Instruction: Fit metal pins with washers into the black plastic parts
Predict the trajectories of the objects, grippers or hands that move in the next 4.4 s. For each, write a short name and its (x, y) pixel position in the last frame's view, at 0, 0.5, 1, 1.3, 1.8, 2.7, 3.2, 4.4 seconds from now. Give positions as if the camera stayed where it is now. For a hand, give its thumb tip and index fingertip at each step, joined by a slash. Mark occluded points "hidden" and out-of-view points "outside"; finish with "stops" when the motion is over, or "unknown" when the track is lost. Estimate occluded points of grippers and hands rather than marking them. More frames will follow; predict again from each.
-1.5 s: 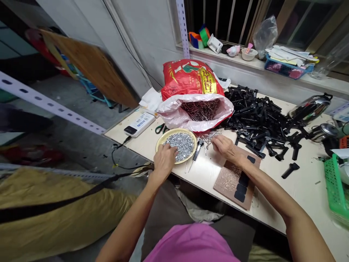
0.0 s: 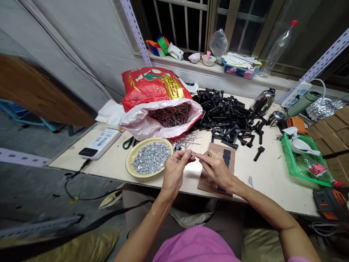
thin metal pin: (192, 153) (200, 157) (205, 159) (206, 159) (207, 158) (209, 162) (210, 161) (211, 158)
small silver washer: (190, 152) (198, 156) (203, 158) (205, 159) (205, 158) (209, 160) (211, 160) (211, 156)
left hand: (192, 152)/(190, 153) (199, 154)/(197, 156) (205, 157)/(201, 158) (207, 157)/(202, 158) (206, 155)/(202, 156) (213, 159)/(207, 160) (215, 159)/(209, 161) (212, 155)/(209, 154)
right hand: (200, 160)/(189, 153) (205, 161)/(197, 160) (208, 159)/(208, 161) (208, 159)/(208, 162) (210, 157)/(210, 161) (210, 163)/(212, 165) (210, 162)/(212, 163) (214, 159)/(213, 164)

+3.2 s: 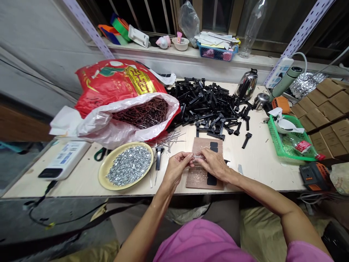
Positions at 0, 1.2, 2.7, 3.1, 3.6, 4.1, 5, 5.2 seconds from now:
thin metal pin: (196, 156) (196, 153) (198, 154) (197, 154) (201, 152) (221, 149) (218, 146) (210, 178)
left hand: (196, 155)/(193, 157) (194, 150)/(193, 150) (197, 152)/(193, 155) (197, 151)/(192, 155) (195, 147)/(196, 151) (204, 162)/(205, 154) (200, 161)/(201, 151) (200, 161)/(201, 151)
right hand: (196, 157)/(198, 158) (199, 153)/(199, 159) (199, 154)/(202, 155) (200, 158)/(201, 151) (208, 153)/(206, 153) (228, 146)/(225, 147) (223, 145)/(223, 148) (217, 167)/(216, 171)

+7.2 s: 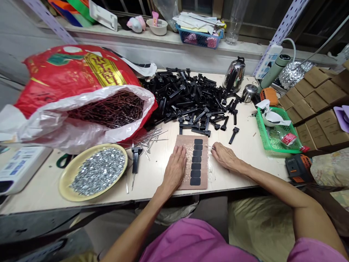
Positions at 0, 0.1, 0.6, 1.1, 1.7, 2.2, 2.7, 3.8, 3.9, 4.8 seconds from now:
thin metal pin: (209, 147) (211, 146) (201, 143) (196, 162) hidden hidden hidden hidden hidden hidden
black T-shaped plastic part: (136, 159) (136, 159) (136, 159) (136, 159) (136, 159) (136, 159) (135, 147) hidden hidden hidden
left hand: (184, 159)/(186, 148) (185, 159)/(186, 148) (185, 159)/(187, 148) (185, 159)/(187, 148) (186, 156)/(187, 147) (143, 163)/(145, 157) (85, 181)/(98, 178) (104, 166)/(109, 167) (102, 166)/(109, 166) (107, 160)/(114, 161)
right hand: (214, 150)/(212, 150) (217, 150)/(213, 150) (207, 143)/(206, 144) (201, 154)/(203, 159) (182, 191)/(180, 200) (160, 145)/(162, 150) (138, 163)/(140, 164) (127, 152)/(123, 152) (125, 152)/(124, 152) (121, 151)/(121, 150)

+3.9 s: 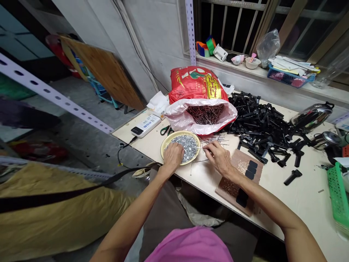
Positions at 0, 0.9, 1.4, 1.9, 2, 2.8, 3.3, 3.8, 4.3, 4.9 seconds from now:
black T-shaped plastic part: hidden hidden (208, 152) (223, 155) (225, 156) hidden hidden hidden hidden hidden
thin metal pin: (203, 148) (201, 146) (200, 147) (214, 150) (217, 151) (244, 165) (248, 170) (248, 171) (248, 172) (252, 174)
small silver washer: hidden hidden (194, 146) (210, 148) (213, 149) (241, 162) (250, 169) (249, 169) (250, 169) (253, 172)
left hand: (181, 150)/(182, 152) (185, 147)/(187, 150) (195, 141)/(191, 144) (212, 145)/(207, 147) (215, 146)/(211, 148) (245, 163)/(237, 159) (255, 170)/(246, 167) (253, 169)/(245, 168) (252, 165)/(247, 167) (257, 172)/(251, 171)
right hand: (204, 150)/(201, 149) (201, 147)/(199, 146) (202, 150)/(200, 149) (218, 152)/(214, 152) (220, 152)/(217, 153) (249, 167)/(247, 169) (252, 171)/(250, 176) (253, 171)/(249, 174) (250, 172)/(249, 175) (256, 176)/(252, 177)

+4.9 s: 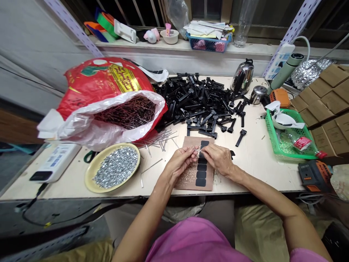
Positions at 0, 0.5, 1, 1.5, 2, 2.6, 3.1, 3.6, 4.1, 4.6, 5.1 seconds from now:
black T-shaped plastic part: hidden hidden hidden hidden hidden hidden hidden hidden (155, 155) (161, 174) (165, 182)
thin metal pin: (200, 151) (202, 150) (206, 155) (207, 152) (191, 148) (182, 136) (185, 142) (192, 144) (184, 149) (174, 155) (181, 155)
small silver washer: (197, 149) (199, 149) (204, 153) (204, 149) hidden hidden hidden hidden hidden hidden hidden
left hand: (199, 147)/(196, 149) (201, 145)/(199, 148) (206, 152)/(202, 153) (205, 149)/(205, 150) (183, 156)/(186, 151) (178, 148)/(190, 144) (181, 149)/(188, 153) (191, 145)/(191, 151) (162, 136)/(164, 137) (171, 154)/(179, 155) (179, 158)/(186, 159)
right hand: (202, 151)/(202, 153) (204, 151)/(202, 154) (208, 155)/(205, 158) (210, 153)/(209, 156) (197, 150)/(199, 155) (181, 136)/(184, 138) (183, 136)/(184, 140) (190, 142)/(192, 142) (189, 154)/(188, 154) (190, 160)/(190, 163) (186, 151)/(186, 151)

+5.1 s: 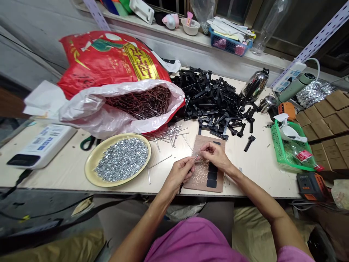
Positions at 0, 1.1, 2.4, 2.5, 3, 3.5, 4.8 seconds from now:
black T-shaped plastic part: (182, 182) hidden (204, 165) (205, 165) (209, 163) (212, 164) (224, 169)
thin metal pin: (197, 156) (205, 158) (214, 159) (215, 159) (219, 158) (222, 158) (226, 150)
left hand: (199, 159)/(201, 159) (206, 162)/(207, 159) (215, 163)/(215, 165) (217, 163)/(216, 165) (221, 161)/(218, 164) (228, 160)/(222, 163) (230, 151)/(227, 152)
right hand: (201, 152)/(201, 152) (210, 157)/(208, 160) (217, 159)/(214, 159) (217, 160)/(215, 161) (224, 157)/(221, 158) (228, 157)/(219, 156) (228, 159)/(218, 159)

